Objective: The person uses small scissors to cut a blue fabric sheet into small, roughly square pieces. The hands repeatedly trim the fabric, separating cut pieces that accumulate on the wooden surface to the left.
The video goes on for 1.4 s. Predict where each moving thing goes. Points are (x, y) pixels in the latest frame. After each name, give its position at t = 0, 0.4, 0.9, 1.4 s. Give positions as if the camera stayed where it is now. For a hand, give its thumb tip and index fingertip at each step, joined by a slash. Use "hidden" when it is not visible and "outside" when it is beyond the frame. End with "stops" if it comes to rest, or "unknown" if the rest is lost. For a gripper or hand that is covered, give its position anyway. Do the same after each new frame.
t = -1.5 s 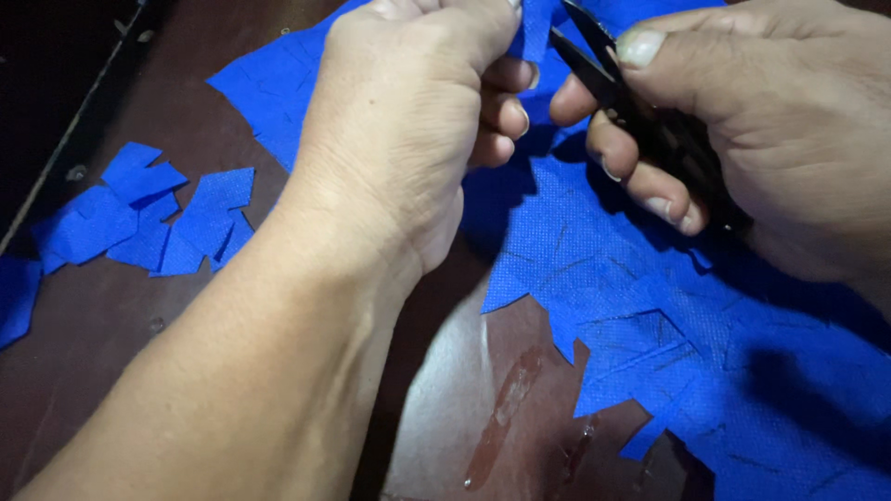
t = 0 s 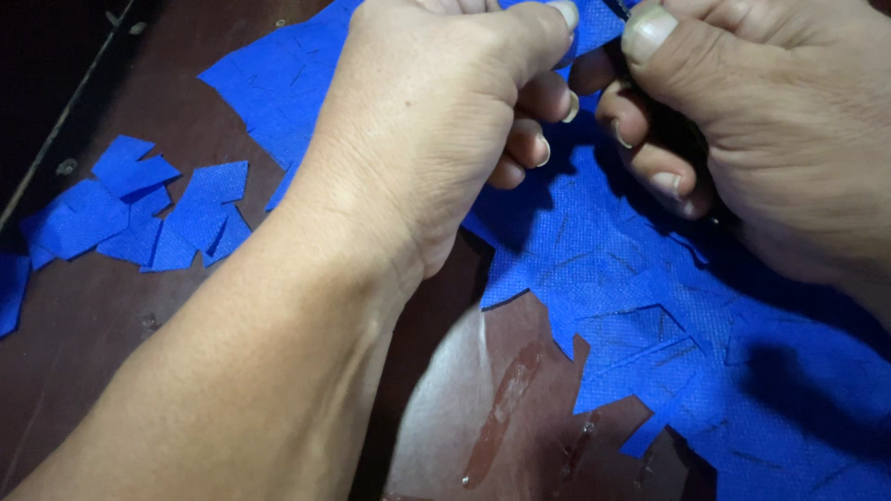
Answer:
small black scissors: (665, 114) (666, 115) (645, 114) (641, 111)
small blue fabric piece: (585, 25) (589, 27) (569, 25) (555, 26)
left hand: (563, 28)/(551, 61) (563, 17)/(558, 62) (536, 53)/(546, 74) (524, 18)/(534, 48)
right hand: (627, 9)/(607, 92) (631, 11)/(603, 85) (616, 25)/(580, 92) (608, 30)/(575, 99)

